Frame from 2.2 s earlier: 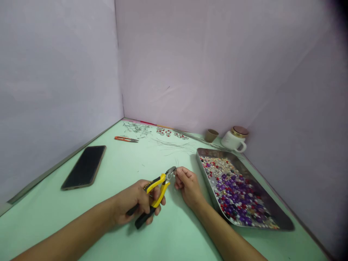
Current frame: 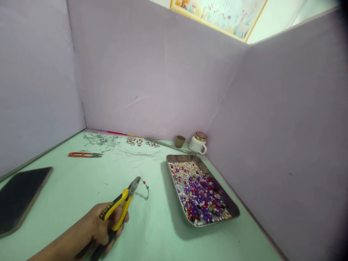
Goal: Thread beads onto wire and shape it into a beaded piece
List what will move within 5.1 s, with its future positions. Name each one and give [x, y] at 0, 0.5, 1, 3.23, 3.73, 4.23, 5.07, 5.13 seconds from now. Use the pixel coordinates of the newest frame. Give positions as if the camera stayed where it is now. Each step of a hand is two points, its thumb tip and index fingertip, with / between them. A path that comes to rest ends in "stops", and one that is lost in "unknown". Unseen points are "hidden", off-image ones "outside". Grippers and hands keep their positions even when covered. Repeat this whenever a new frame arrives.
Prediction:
yellow and black pliers: hidden hidden [118, 208] hidden hidden [116, 210] [111, 211] [111, 211]

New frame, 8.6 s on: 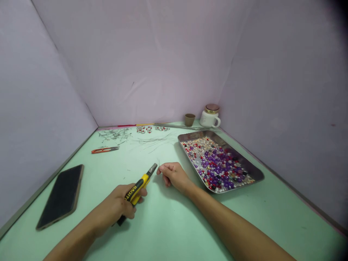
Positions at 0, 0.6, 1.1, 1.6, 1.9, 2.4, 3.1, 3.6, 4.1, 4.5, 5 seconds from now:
yellow and black pliers: [137, 189] [137, 189] [137, 189] [137, 191] [136, 191] [137, 191] [140, 190] [136, 195] [142, 184] [132, 197] [142, 184]
left hand: [132, 214]/[146, 195] [132, 215]/[144, 199] [139, 204]/[146, 182] [132, 214]/[145, 197] [130, 215]/[145, 197] [131, 215]/[145, 198] [135, 211]/[150, 193] [125, 222]/[144, 201] [131, 207]/[142, 175] [123, 220]/[142, 198] [133, 208]/[144, 176]

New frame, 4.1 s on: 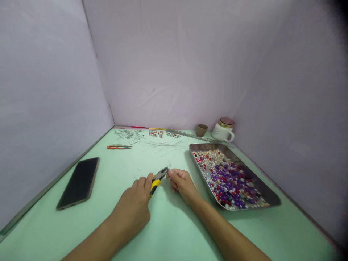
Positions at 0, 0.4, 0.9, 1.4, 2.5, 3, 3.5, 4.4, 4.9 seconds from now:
yellow and black pliers: [153, 186] [147, 195] [154, 185] [146, 196] [152, 185] [144, 199] [154, 184] [154, 183] [145, 196]
wire strung with red and green beads: [169, 174] [170, 176] [168, 175] [167, 181] [166, 177] [168, 182] [167, 177] [168, 176] [167, 180]
left hand: [141, 205]/[153, 176] [137, 215]/[154, 198] [142, 207]/[155, 178] [138, 219]/[152, 205] [141, 207]/[155, 182] [135, 216]/[154, 202] [141, 206]/[153, 178] [140, 203]/[154, 176] [137, 217]/[153, 203]

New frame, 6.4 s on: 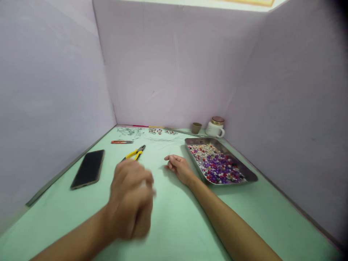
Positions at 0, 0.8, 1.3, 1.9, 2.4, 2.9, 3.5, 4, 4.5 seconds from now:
wire strung with red and green beads: [169, 157] [168, 156] [171, 155] [165, 160] [164, 160] [164, 159] [161, 159] [163, 156] [165, 157]
right hand: [170, 157]/[166, 160] [170, 156]/[166, 160] [173, 153]/[167, 159] [166, 158]/[164, 168] [166, 157]/[162, 167] [165, 158]/[161, 166] [169, 158]/[164, 160] [172, 155]/[169, 156] [173, 154]/[171, 157]

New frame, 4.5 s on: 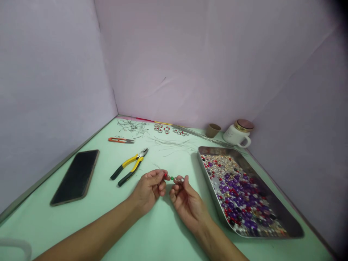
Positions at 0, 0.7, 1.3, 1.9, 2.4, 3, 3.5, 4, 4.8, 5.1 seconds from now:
wire strung with red and green beads: [172, 178] [171, 179] [174, 180] [173, 185] [173, 194] [174, 193] [173, 190] [173, 189] [171, 190] [169, 187]
left hand: [164, 172]/[166, 175] [165, 173]/[165, 176] [168, 178]/[172, 177] [167, 177]/[169, 180] [168, 185]/[166, 190] [170, 186]/[168, 192] [170, 180]/[169, 185] [171, 178]/[171, 182] [169, 181]/[171, 179] [168, 177]/[168, 174]
right hand: [184, 176]/[180, 178] [183, 175]/[179, 176] [183, 178]/[184, 179] [184, 181]/[180, 181] [183, 183]/[180, 186] [181, 182]/[180, 183] [183, 184]/[182, 183] [179, 184]/[177, 185] [179, 184]/[177, 184] [178, 186]/[174, 175]

